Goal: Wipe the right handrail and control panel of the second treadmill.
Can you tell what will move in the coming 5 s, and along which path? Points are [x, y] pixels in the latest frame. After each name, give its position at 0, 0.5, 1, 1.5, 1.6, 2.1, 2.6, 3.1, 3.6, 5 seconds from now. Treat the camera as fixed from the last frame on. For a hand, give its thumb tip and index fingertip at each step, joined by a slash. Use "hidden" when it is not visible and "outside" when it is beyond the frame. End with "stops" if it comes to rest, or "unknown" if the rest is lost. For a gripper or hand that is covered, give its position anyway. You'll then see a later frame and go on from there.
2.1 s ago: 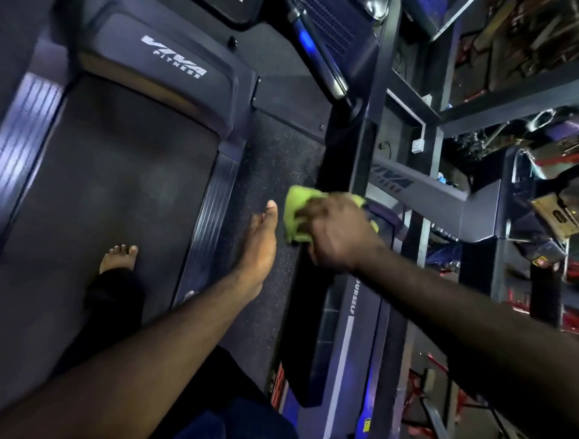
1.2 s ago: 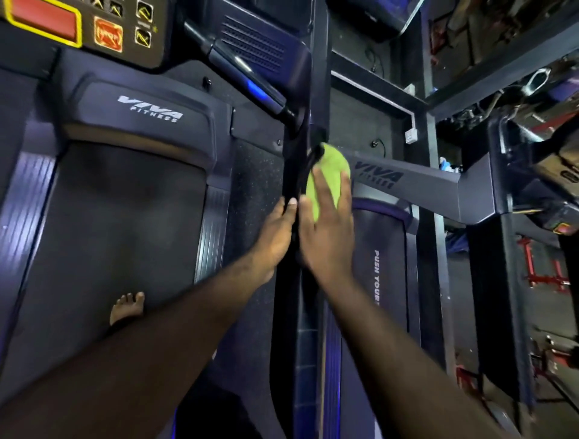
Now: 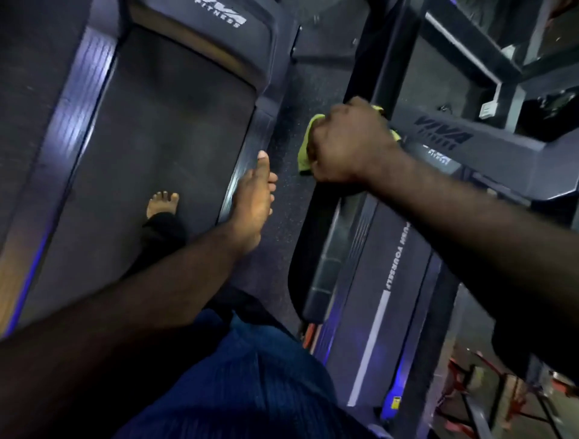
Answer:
green microfiber cloth with black trim: [330, 140] [333, 207] [304, 274] [334, 324] [295, 330] [306, 320] [319, 271] [345, 187] [368, 129] [432, 25]
left hand: [259, 154]/[276, 180] [241, 189]/[264, 222] [252, 208]/[253, 244] [350, 219]/[323, 214] [370, 219]/[333, 205] [378, 187]/[339, 187] [380, 187]/[340, 187] [396, 99]/[358, 100] [401, 93]/[362, 92] [395, 10]/[365, 63]
right hand: [312, 156]/[328, 148] [273, 261]/[287, 248] [257, 309]/[272, 296] [312, 340]/[331, 324] [322, 324]/[324, 308] [334, 290]/[324, 275] [335, 229]/[319, 221] [361, 165]/[348, 147] [381, 105]/[357, 99] [397, 45]/[415, 17]

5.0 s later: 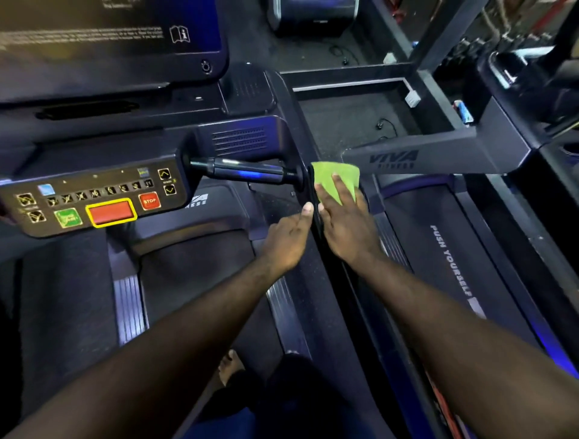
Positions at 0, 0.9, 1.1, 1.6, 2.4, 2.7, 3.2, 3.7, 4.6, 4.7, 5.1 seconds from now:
green microfiber cloth with black trim: [335, 183] [300, 93] [289, 73] [284, 65] [268, 136] [223, 132] [229, 120] [250, 120] [290, 152] [289, 152] [223, 151]
left hand: [309, 205]/[313, 228] [232, 147]/[218, 125] [222, 146]/[212, 125] [220, 143]/[212, 128] [161, 121]/[167, 115] [168, 123]/[174, 121] [169, 117]/[167, 124] [171, 114]/[169, 117] [219, 163]/[202, 153] [220, 162]/[209, 145] [193, 107]/[189, 121]
right hand: [324, 208]/[321, 183] [288, 114]/[286, 95] [279, 93]/[275, 73] [276, 83]/[271, 70] [285, 154]/[254, 145] [226, 152]/[214, 157] [232, 130]/[215, 120] [219, 135]/[218, 122] [274, 136]/[263, 133] [271, 138]/[266, 132] [194, 157]/[201, 152]

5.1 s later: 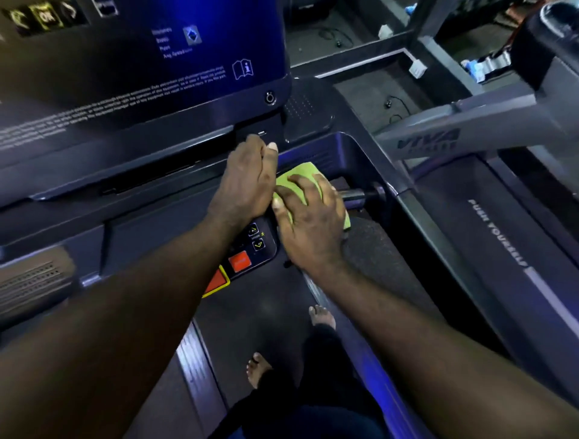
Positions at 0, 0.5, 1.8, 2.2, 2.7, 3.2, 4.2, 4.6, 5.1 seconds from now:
green microfiber cloth with black trim: [306, 188] [304, 190] [347, 185] [350, 184] [340, 218] [302, 242] [358, 178] [365, 195] [355, 190]
left hand: [272, 148]/[266, 164] [282, 156]/[279, 173] [304, 167]/[287, 153] [306, 168]/[292, 157] [303, 160]/[288, 153] [305, 172]/[290, 169] [319, 230]/[296, 206] [311, 216]/[303, 204] [328, 215]/[308, 201]
right hand: [278, 203]/[278, 192] [285, 209]/[287, 192] [329, 188]/[336, 179] [342, 197]/[343, 181] [371, 213]/[366, 211] [326, 226]/[312, 223] [329, 171]/[336, 186] [330, 173]/[341, 187] [346, 193]/[328, 171]

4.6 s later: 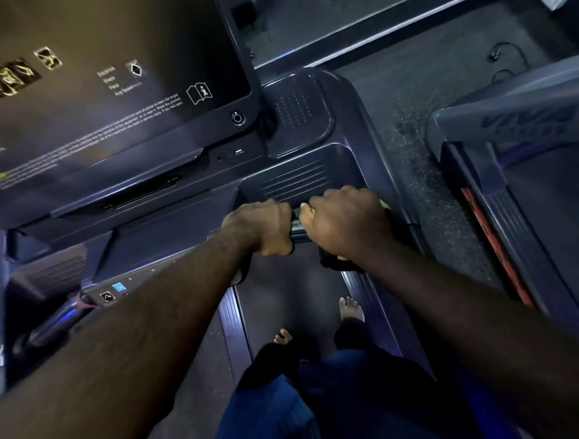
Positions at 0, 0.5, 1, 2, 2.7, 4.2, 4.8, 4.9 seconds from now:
green microfiber cloth with black trim: [353, 226] [339, 220] [283, 78] [297, 68] [343, 98] [331, 205] [123, 279] [110, 278]
left hand: [287, 244]/[283, 227] [301, 247]/[288, 224] [270, 211]/[266, 174] [273, 206]/[266, 179] [282, 221]/[268, 169] [242, 253]/[237, 227] [68, 256]/[51, 223] [33, 266]/[14, 233]
right hand: [311, 199]/[329, 212] [323, 224]/[315, 193] [268, 120]/[261, 98] [289, 97]/[281, 88] [337, 133]/[328, 109] [339, 221]/[318, 206] [69, 229]/[90, 217] [88, 221]/[96, 207]

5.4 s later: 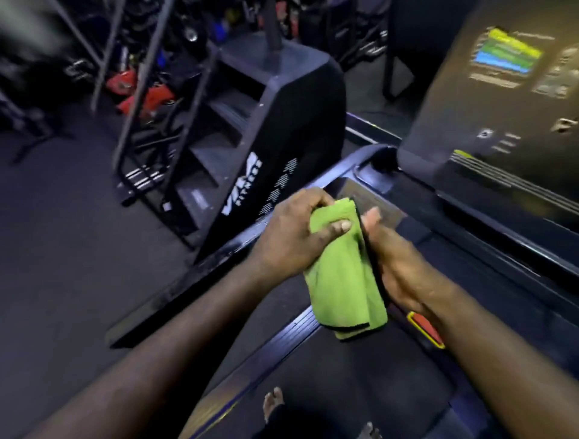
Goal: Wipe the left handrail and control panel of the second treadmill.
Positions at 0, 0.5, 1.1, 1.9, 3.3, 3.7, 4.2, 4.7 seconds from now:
green microfiber cloth with black trim: [344, 270] [178, 367] [117, 333] [124, 308] [188, 257] [218, 233] [248, 218] [248, 212]
left hand: [341, 228]/[325, 212] [153, 312]/[154, 316] [87, 291]/[99, 285] [92, 353]/[107, 319] [109, 343]/[141, 303] [158, 329]/[172, 268] [173, 297]/[182, 262] [173, 296]/[186, 266]
right hand: [332, 236]/[320, 225] [154, 359]/[166, 340] [107, 341]/[120, 298] [103, 319]/[124, 309] [179, 264]/[193, 246] [205, 242]/[218, 232] [236, 225]/[251, 209] [237, 224]/[240, 217]

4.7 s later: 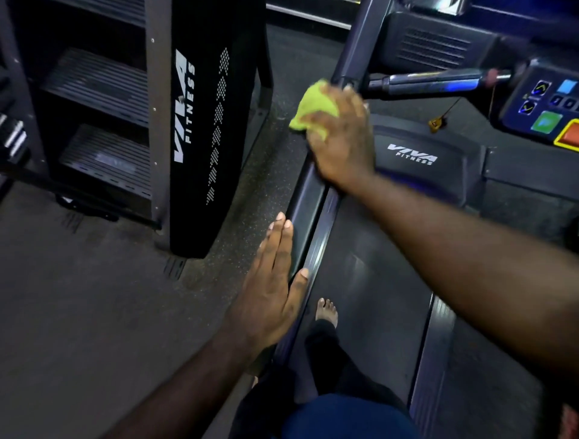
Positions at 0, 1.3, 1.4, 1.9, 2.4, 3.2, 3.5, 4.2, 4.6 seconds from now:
green microfiber cloth with black trim: [317, 110] [339, 201] [343, 175] [339, 188] [322, 241] [250, 374] [261, 360] [235, 305] [276, 206]
left hand: [303, 268]/[286, 223] [293, 265]/[284, 225] [292, 264]/[284, 225] [291, 262]/[285, 225] [286, 259]/[285, 226] [258, 348]/[257, 293] [257, 343]/[258, 289] [195, 333]/[199, 334] [203, 304]/[223, 300]
right hand: [308, 136]/[300, 126] [333, 199]/[353, 179] [341, 172]/[355, 155] [340, 180]/[351, 168] [317, 244]/[333, 222] [286, 346]/[252, 338] [290, 334]/[261, 329] [224, 339]/[215, 313] [245, 289]/[269, 257]

